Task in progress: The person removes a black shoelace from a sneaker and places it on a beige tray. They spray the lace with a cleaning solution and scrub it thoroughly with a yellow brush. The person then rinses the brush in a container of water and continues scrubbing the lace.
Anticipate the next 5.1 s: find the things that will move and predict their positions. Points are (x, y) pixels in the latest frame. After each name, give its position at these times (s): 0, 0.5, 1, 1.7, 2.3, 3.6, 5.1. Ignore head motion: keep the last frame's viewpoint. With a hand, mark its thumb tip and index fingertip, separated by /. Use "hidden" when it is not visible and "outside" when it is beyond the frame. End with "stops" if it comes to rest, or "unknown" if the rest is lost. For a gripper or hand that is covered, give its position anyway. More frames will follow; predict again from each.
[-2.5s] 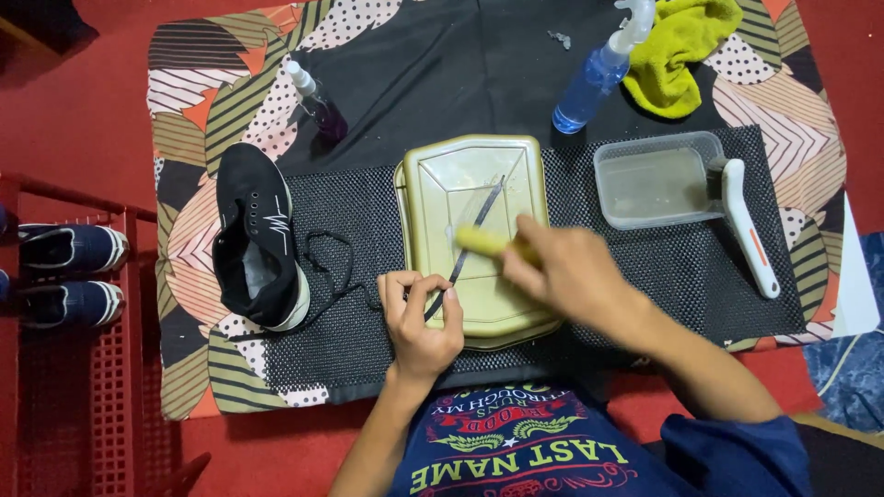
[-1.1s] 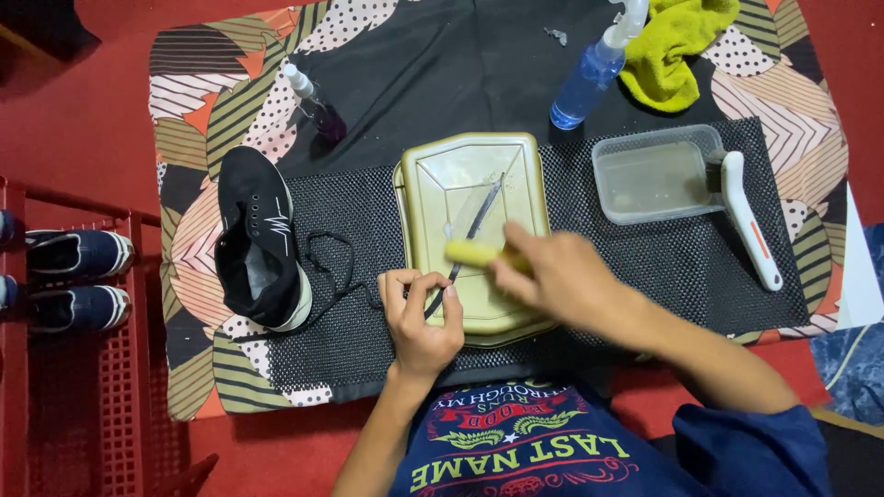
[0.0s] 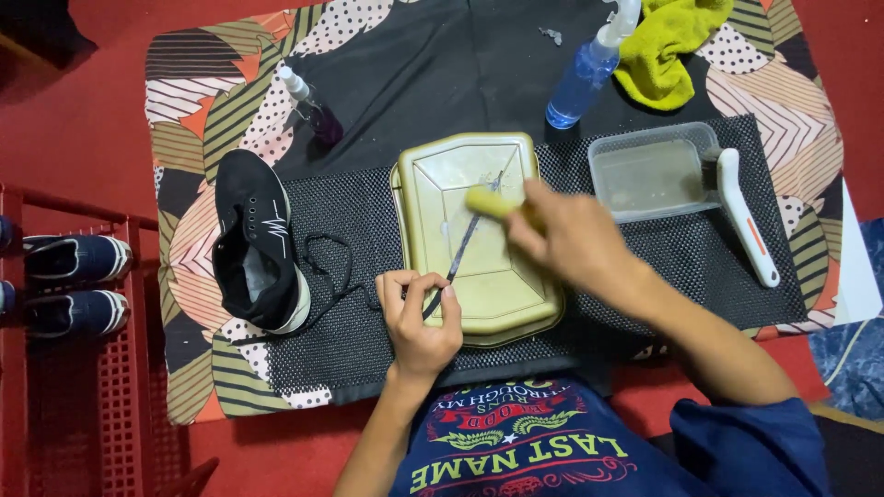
yellow scrub brush: (504, 210) (505, 212) (500, 218) (507, 205) (489, 243) (494, 227) (487, 269)
right hand: (505, 225)/(527, 210) (506, 225)/(529, 209) (504, 233)/(526, 217) (502, 222)/(528, 210) (491, 257)/(513, 247) (494, 243)/(516, 223) (493, 280)/(511, 265)

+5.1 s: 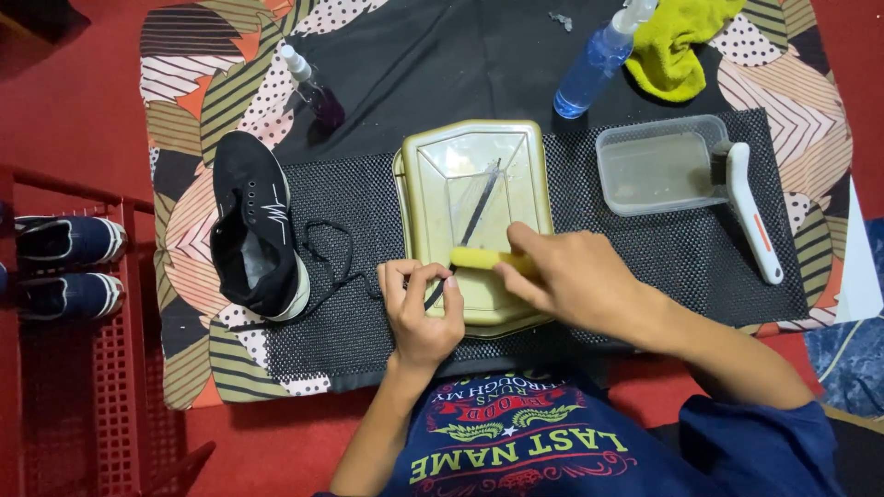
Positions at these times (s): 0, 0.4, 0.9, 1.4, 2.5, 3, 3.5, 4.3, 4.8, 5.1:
yellow scrub brush: (493, 260) (501, 211) (513, 189) (528, 156) (525, 170) (517, 183) (503, 208) (510, 192) (512, 191) (491, 235)
right hand: (499, 271)/(517, 256) (507, 230)/(532, 220) (513, 208)/(538, 199) (527, 173)/(553, 167) (522, 189)/(551, 180) (516, 199)/(543, 189) (501, 227)/(528, 212) (508, 208)/(534, 206) (510, 205)/(538, 198) (491, 251)/(518, 238)

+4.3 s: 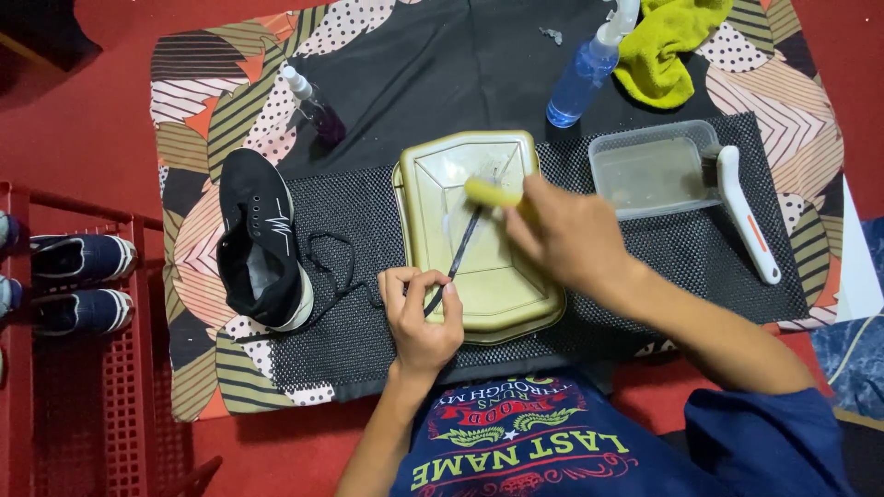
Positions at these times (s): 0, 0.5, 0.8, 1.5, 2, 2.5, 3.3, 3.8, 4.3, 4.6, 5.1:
yellow scrub brush: (504, 199) (507, 198) (488, 241) (509, 194) (510, 196) (507, 199) (493, 223) (500, 212) (505, 207) (494, 222) (481, 249)
right hand: (503, 214)/(529, 212) (505, 211)/(532, 204) (488, 257)/(514, 244) (508, 207)/(536, 198) (505, 206)/(532, 195) (502, 213)/(528, 202) (494, 239)/(520, 224) (501, 224)/(528, 212) (501, 219)/(530, 210) (494, 239)/(518, 223) (485, 266)/(504, 253)

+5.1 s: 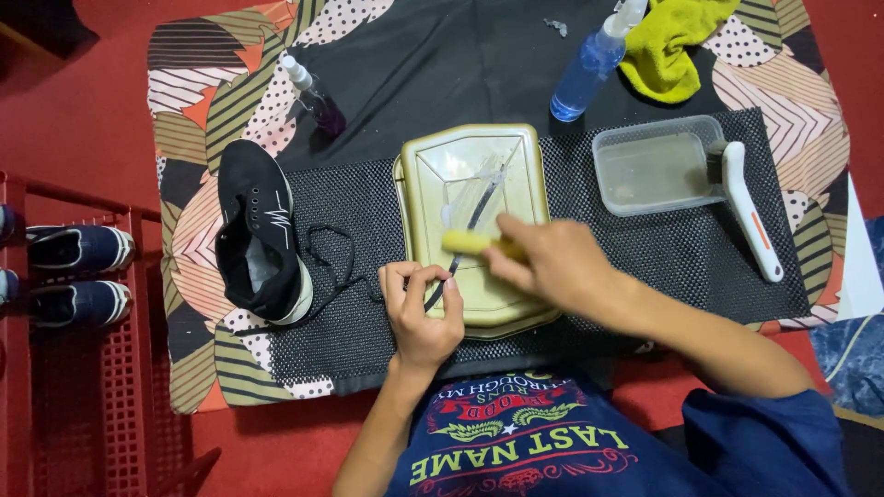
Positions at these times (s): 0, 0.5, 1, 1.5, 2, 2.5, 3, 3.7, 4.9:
yellow scrub brush: (483, 244) (479, 265) (490, 234) (499, 204) (502, 207) (516, 182) (511, 209) (523, 177) (512, 179)
right hand: (487, 261)/(507, 248) (480, 274)/(503, 263) (489, 247)/(516, 240) (497, 218)/(523, 209) (499, 223)/(525, 211) (509, 193)/(541, 183) (510, 218)/(541, 210) (532, 190)/(550, 180) (510, 194)/(537, 185)

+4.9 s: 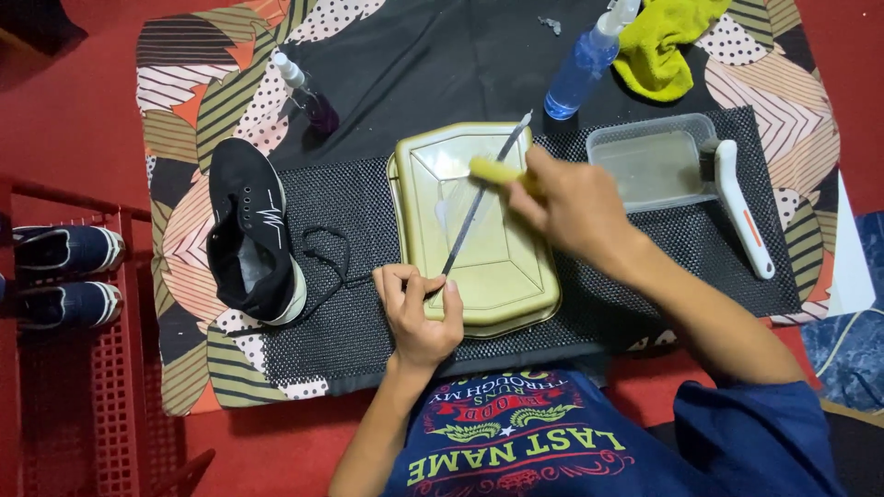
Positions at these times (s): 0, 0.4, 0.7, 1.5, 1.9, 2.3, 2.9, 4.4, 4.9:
yellow scrub brush: (508, 177) (481, 238) (525, 141) (474, 262) (513, 168) (517, 163) (514, 164) (479, 253) (476, 261)
right hand: (506, 191)/(533, 182) (483, 254)/(504, 234) (518, 155)/(550, 148) (473, 273)/(496, 263) (511, 183)/(538, 177) (511, 180)/(539, 174) (513, 179)/(537, 166) (479, 266)/(494, 253) (476, 273)/(497, 259)

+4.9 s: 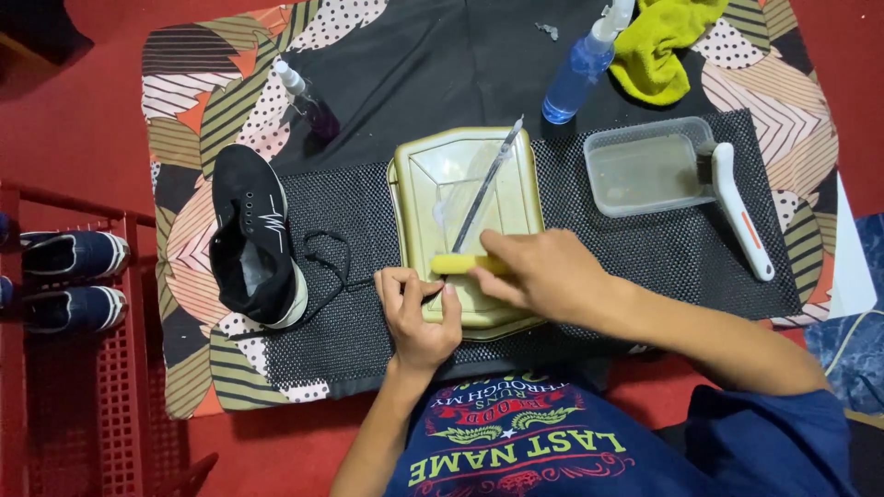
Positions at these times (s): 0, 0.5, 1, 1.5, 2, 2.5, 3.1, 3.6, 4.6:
yellow scrub brush: (474, 264) (479, 247) (473, 216) (496, 182) (512, 175) (523, 160) (510, 174) (516, 159) (507, 174)
right hand: (473, 276)/(494, 262) (480, 259)/(504, 250) (473, 230)/(497, 217) (494, 194)/(520, 179) (508, 187)/(539, 177) (518, 173)/(548, 166) (506, 190)/(536, 183) (509, 174)/(540, 169) (502, 185)/(532, 177)

